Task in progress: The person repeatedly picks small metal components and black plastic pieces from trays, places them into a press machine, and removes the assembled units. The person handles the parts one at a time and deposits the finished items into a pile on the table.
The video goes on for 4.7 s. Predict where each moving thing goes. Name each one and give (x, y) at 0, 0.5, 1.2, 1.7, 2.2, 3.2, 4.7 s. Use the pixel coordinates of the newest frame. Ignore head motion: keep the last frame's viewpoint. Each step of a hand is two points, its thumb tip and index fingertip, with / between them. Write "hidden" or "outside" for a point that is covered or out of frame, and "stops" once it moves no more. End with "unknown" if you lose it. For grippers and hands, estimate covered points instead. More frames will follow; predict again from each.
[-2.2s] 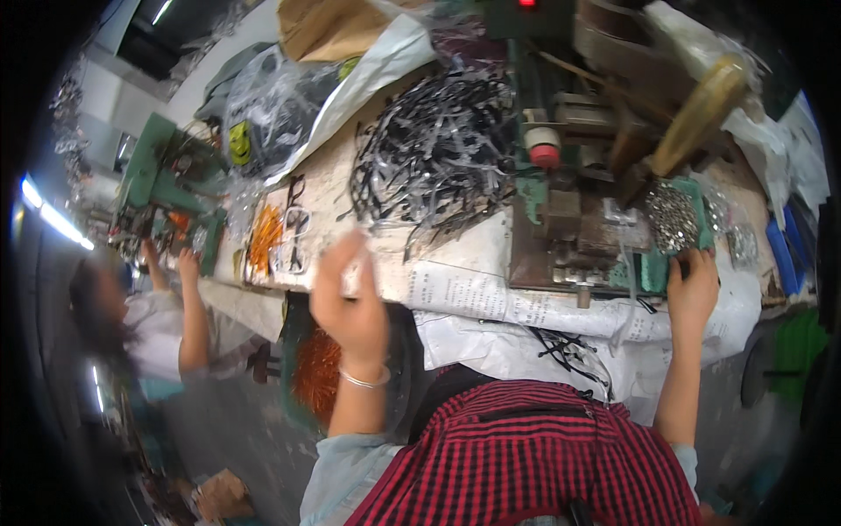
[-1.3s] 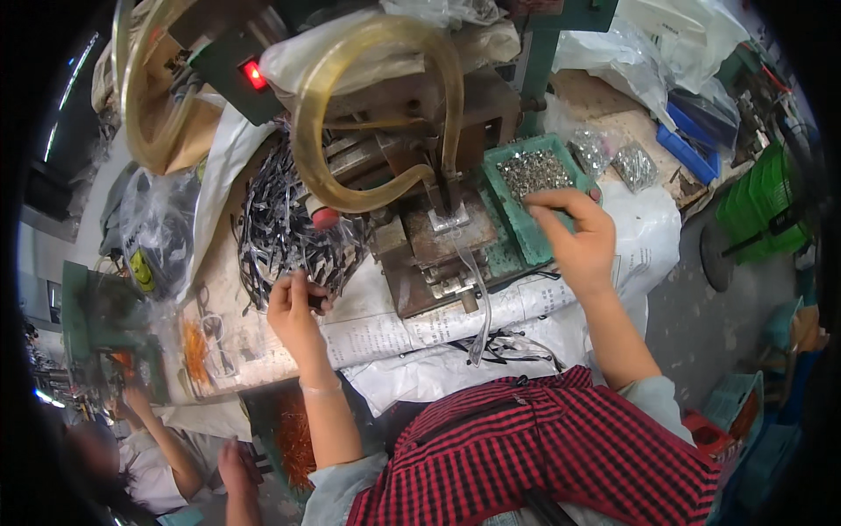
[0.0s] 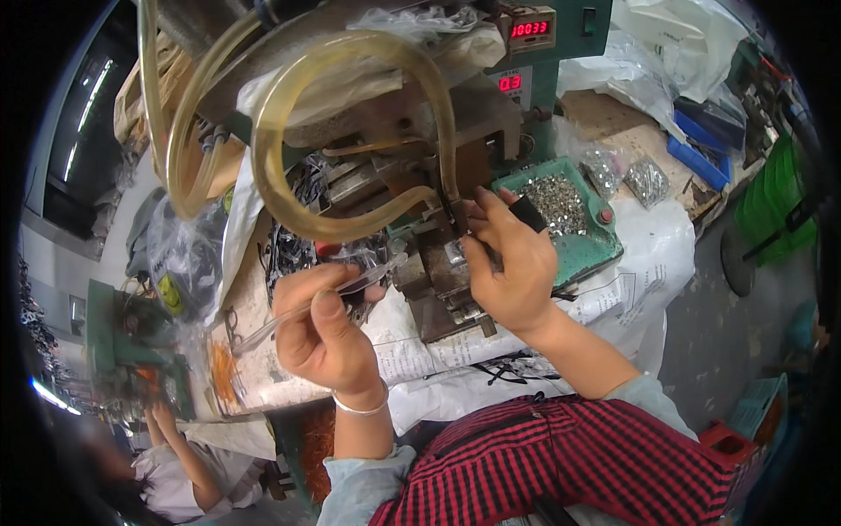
translucent gray eyeglass temple arm: (315, 302) (299, 273) (307, 265) (325, 265) (335, 240) (350, 222) (357, 360)
left hand: (316, 291)/(334, 269) (315, 250)/(331, 236) (329, 237)/(348, 241) (360, 236)/(366, 238) (374, 223)/(374, 227) (386, 215)/(386, 214) (402, 330)/(407, 323)
right hand: (471, 237)/(478, 192) (451, 245)/(491, 176) (471, 236)/(474, 207) (565, 219)/(561, 207) (566, 203)/(561, 192) (566, 214)/(565, 202) (485, 274)/(486, 207)

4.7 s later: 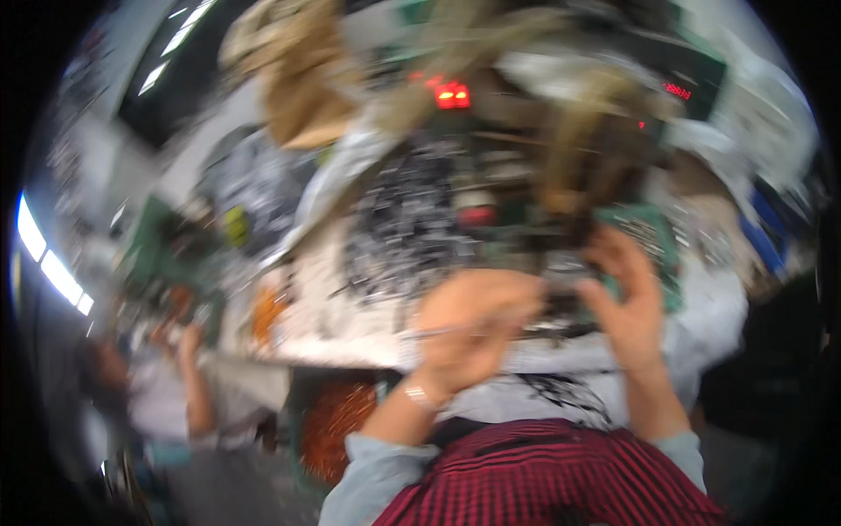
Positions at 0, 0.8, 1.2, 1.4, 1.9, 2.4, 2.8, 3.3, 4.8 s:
translucent gray eyeglass temple arm: (467, 327) hidden hidden hidden (441, 374) (493, 375) (531, 374) (573, 371) (590, 330)
left hand: (518, 310)/(528, 304) (417, 462)/(378, 441) (448, 374)/(421, 357) (451, 356)/(429, 341) (467, 355)/(459, 335) (499, 356)/(495, 333) (531, 370)/(545, 355) (579, 323)/(591, 313) (384, 295)/(387, 287)
right hand: (582, 287)/(599, 229) (648, 251)/(648, 233) (638, 254)/(640, 244) (643, 252)/(645, 238) (639, 253)/(642, 239) (633, 258)/(636, 244) (630, 281)/(630, 266) (637, 287)/(634, 278) (653, 277)/(653, 266)

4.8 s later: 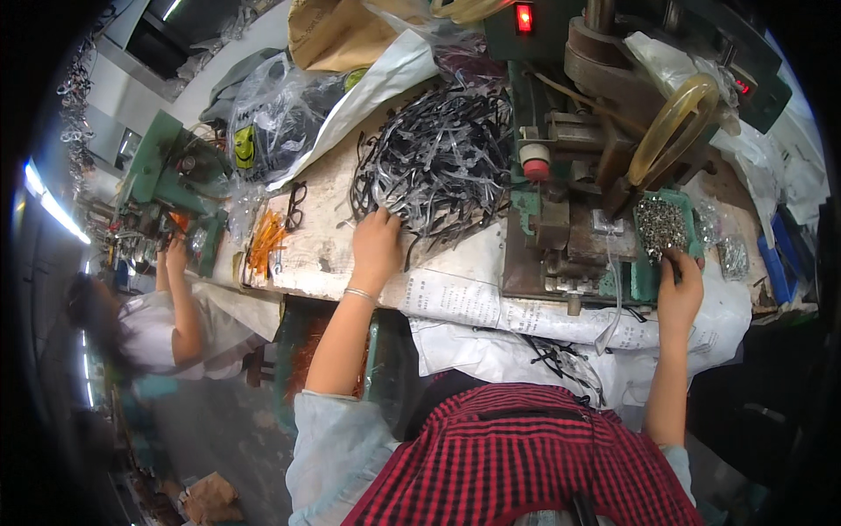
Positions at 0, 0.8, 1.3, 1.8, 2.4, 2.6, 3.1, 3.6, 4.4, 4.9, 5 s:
translucent gray eyeglass temple arm: hidden (417, 182) (589, 293) (614, 314) (616, 306) (616, 306) (616, 306) (616, 306) hidden hidden hidden
translucent gray eyeglass temple arm: hidden hidden hidden hidden hidden hidden (390, 204) (440, 215) (558, 313) (557, 317) (621, 293)
left hand: (392, 233)/(395, 226) (400, 183)/(408, 175) (589, 281)/(604, 279) (606, 272)/(620, 270) (434, 313)/(448, 305) (414, 274)/(420, 266) (421, 196)/(426, 194) (449, 211)/(454, 210) (609, 279)/(615, 275) (540, 319)/(551, 300) (452, 281)/(451, 267)
right hand: (671, 264)/(672, 254) (616, 217)/(636, 187) (638, 253)/(645, 217) (665, 270)/(668, 262) (663, 252)/(667, 241) (668, 243)/(670, 234) (672, 299)/(672, 287) (610, 216)/(629, 188) (682, 253)/(681, 241) (668, 270)/(671, 265) (677, 268)/(679, 260)

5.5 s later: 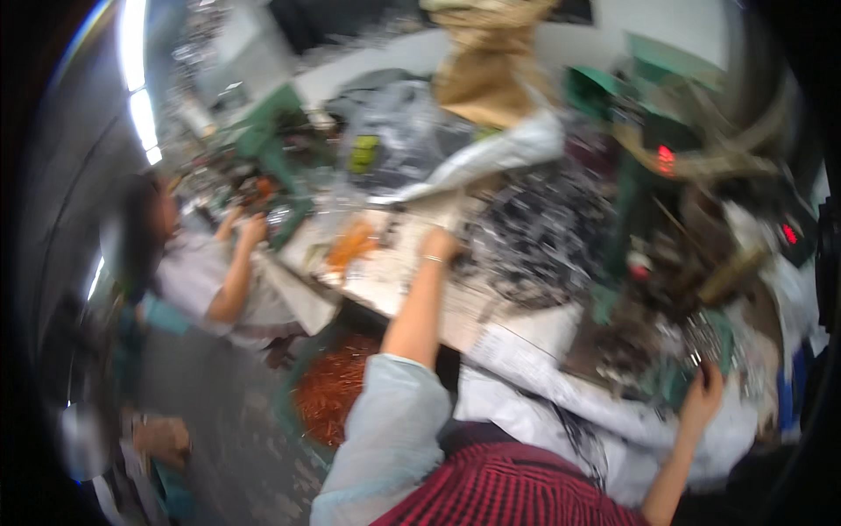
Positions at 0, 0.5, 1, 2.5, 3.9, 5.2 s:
black eyeglass temple arm: hidden hidden (524, 275) hidden hidden (382, 267)
translucent gray eyeglass temple arm: hidden hidden hidden hidden (636, 407) (658, 394)
left hand: (454, 244)/(441, 246) (489, 228)/(486, 229) (571, 288)/(571, 285) (409, 242)/(406, 230) (649, 384)/(658, 380) (460, 237)/(454, 231)
right hand: (701, 374)/(704, 366) (691, 343)/(700, 330) (667, 339)/(691, 307) (717, 370)/(726, 354) (680, 383)/(681, 373) (700, 364)/(702, 355)

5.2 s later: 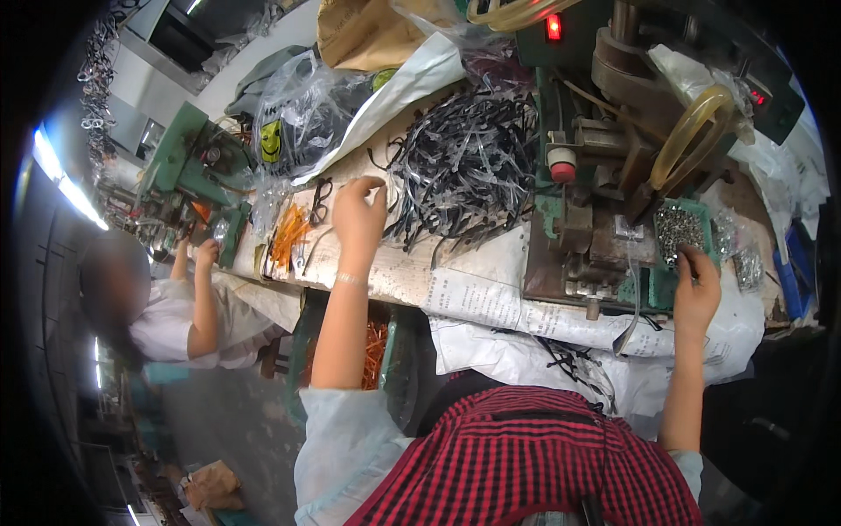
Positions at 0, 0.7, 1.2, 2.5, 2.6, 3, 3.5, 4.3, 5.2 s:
translucent gray eyeglass temple arm: hidden (470, 169) (521, 186) (636, 307) (636, 307) (636, 307) (636, 307) hidden hidden
translucent gray eyeglass temple arm: hidden hidden hidden hidden hidden hidden (480, 201) (459, 213) (449, 190)
left hand: (386, 188)/(378, 184) (461, 168)/(464, 169) (536, 188)/(536, 176) (441, 249)/(439, 234) (414, 195)/(412, 185) (438, 178)/(432, 161) (482, 200)/(482, 193) (528, 204)/(537, 178) (553, 177)/(548, 165)
right hand: (686, 260)/(686, 249) (667, 240)/(670, 224) (634, 225)/(658, 189) (693, 272)/(693, 263) (691, 265)/(691, 255) (711, 313)/(714, 304) (644, 218)/(651, 199) (685, 253)/(700, 225) (605, 259)/(606, 254)

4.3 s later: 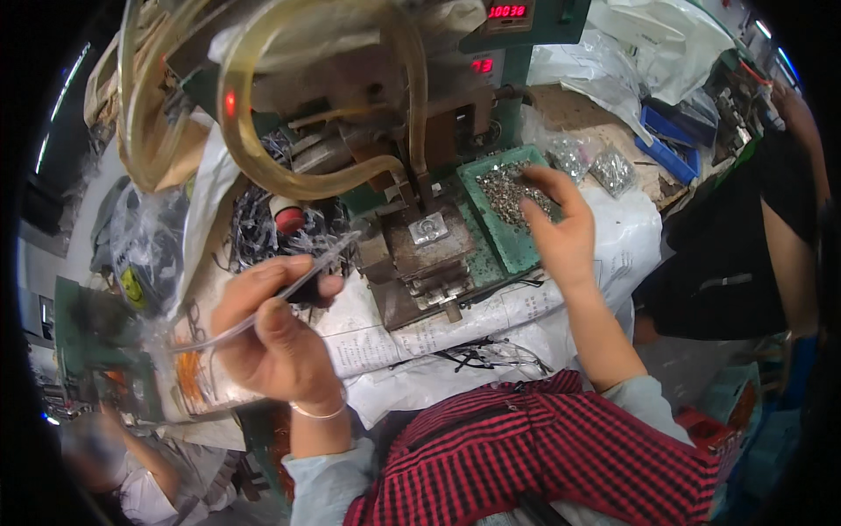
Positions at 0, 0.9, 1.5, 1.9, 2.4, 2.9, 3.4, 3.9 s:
translucent gray eyeglass temple arm: (273, 301) (257, 284) (277, 297) (275, 277) (265, 245) (454, 326) (464, 319) (465, 312)
small silver metal hinge: hidden hidden (524, 204) (432, 213) hidden hidden hidden hidden
left hand: (269, 299)/(276, 263) (283, 258)/(282, 243) (283, 281)/(287, 270) (288, 260)/(291, 253) (279, 230)/(283, 224) (463, 278)/(460, 272) (465, 284)/(461, 270) (222, 318)/(219, 309)
right hand: (517, 208)/(519, 173) (424, 269)/(422, 264) (528, 214)/(525, 203) (447, 221)/(447, 210) (433, 238)/(443, 174) (552, 222)/(547, 206) (529, 238)/(530, 231) (540, 236)/(541, 225)

